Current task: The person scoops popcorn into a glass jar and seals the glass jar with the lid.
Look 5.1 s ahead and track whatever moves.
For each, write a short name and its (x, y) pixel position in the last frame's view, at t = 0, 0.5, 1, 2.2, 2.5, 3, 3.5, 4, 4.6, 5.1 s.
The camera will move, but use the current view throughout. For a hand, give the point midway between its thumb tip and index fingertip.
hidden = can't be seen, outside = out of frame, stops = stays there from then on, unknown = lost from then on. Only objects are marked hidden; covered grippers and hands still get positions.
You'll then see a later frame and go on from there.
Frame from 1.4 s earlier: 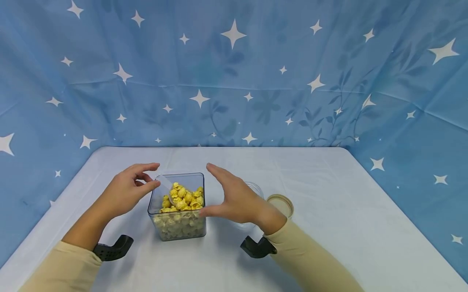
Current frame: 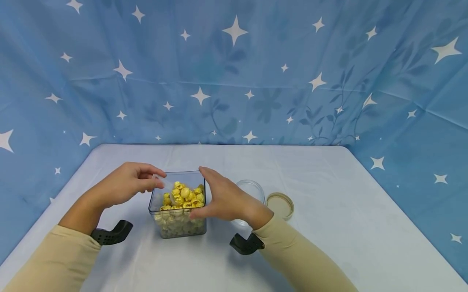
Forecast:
translucent plastic scoop: (169, 191) (170, 191) (166, 191) (166, 191) (165, 187) (162, 184) (158, 182) (163, 178) (172, 176) (183, 174)
scoopful of yellow popcorn: hidden (180, 191) (178, 191) (177, 190) (176, 188) (175, 184) (170, 181) (174, 178) (183, 175) (194, 174)
left hand: (167, 180) (161, 177) (152, 178) (149, 181) (144, 178) (139, 176) (135, 174) (138, 172) (148, 169) (159, 167)

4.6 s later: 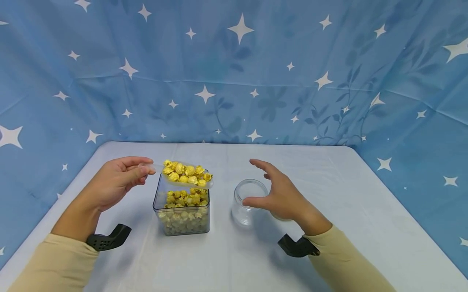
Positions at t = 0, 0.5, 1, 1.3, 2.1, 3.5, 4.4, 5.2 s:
translucent plastic scoop: (176, 174) (188, 173) (201, 171) (208, 172) (222, 176) (225, 176) (193, 170) (154, 178)
scoopful of yellow popcorn: (187, 174) (198, 173) (211, 172) (218, 172) (231, 178) (245, 215) stops
left hand: (153, 167) (164, 165) (178, 162) (187, 161) (203, 164) (204, 164) (168, 159) (128, 161)
right hand: (249, 181) (258, 192) (257, 196) (257, 196) (257, 196) (258, 196) (254, 182) (212, 182)

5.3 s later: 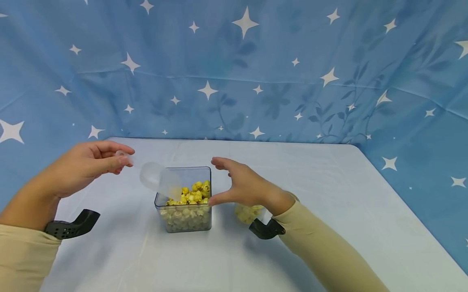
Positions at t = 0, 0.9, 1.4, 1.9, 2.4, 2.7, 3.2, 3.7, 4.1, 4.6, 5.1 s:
translucent plastic scoop: (155, 177) (155, 180) (163, 184) (168, 188) (173, 194) (175, 194) (174, 193) (174, 192) (177, 188) (178, 187) (174, 189)
left hand: (131, 158) (149, 158) (162, 164) (165, 171) (170, 180) (173, 181) (170, 179) (169, 178) (167, 175) (164, 173) (158, 176)

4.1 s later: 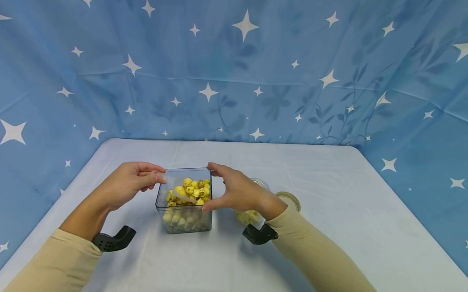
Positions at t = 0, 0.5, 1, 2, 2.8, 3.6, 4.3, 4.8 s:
translucent plastic scoop: (178, 189) (178, 187) (175, 189) (174, 186) (172, 183) (174, 182) stops
scoopful of yellow popcorn: (192, 188) (191, 187) (188, 190) (187, 186) (184, 183) (186, 183) stops
left hand: (167, 175) (164, 174) (158, 177) (155, 173) (150, 170) stops
right hand: (208, 185) (208, 185) (208, 185) (207, 185) (208, 184) (212, 183) (218, 184) (214, 182)

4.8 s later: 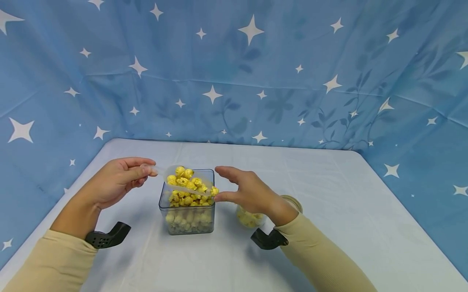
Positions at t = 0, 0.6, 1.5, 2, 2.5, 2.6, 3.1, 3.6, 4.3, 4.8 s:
translucent plastic scoop: (178, 179) (182, 177) (204, 174) (218, 173) (227, 172) (228, 173) (232, 175) (232, 174) (205, 173) (179, 172)
scoopful of yellow popcorn: (189, 180) (190, 177) (212, 176) (226, 176) (234, 177) (234, 178) (256, 204) (256, 204) (256, 204) hidden
left hand: (155, 167) (159, 165) (183, 161) (200, 160) (211, 159) (212, 159) (216, 158) (214, 158) (185, 159) (157, 159)
right hand: (218, 183) (226, 183) (259, 190) (258, 195) (259, 196) (259, 196) (259, 196) (259, 196) (259, 192) (239, 184)

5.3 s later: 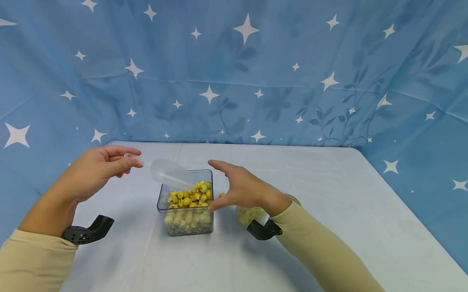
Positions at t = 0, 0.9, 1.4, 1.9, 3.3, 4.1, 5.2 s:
translucent plastic scoop: (165, 172) (173, 183) (180, 188) (183, 193) (183, 193) (178, 187) (176, 193)
left hand: (141, 160) (168, 165) (176, 171) (179, 177) (170, 176) (161, 172) (160, 177)

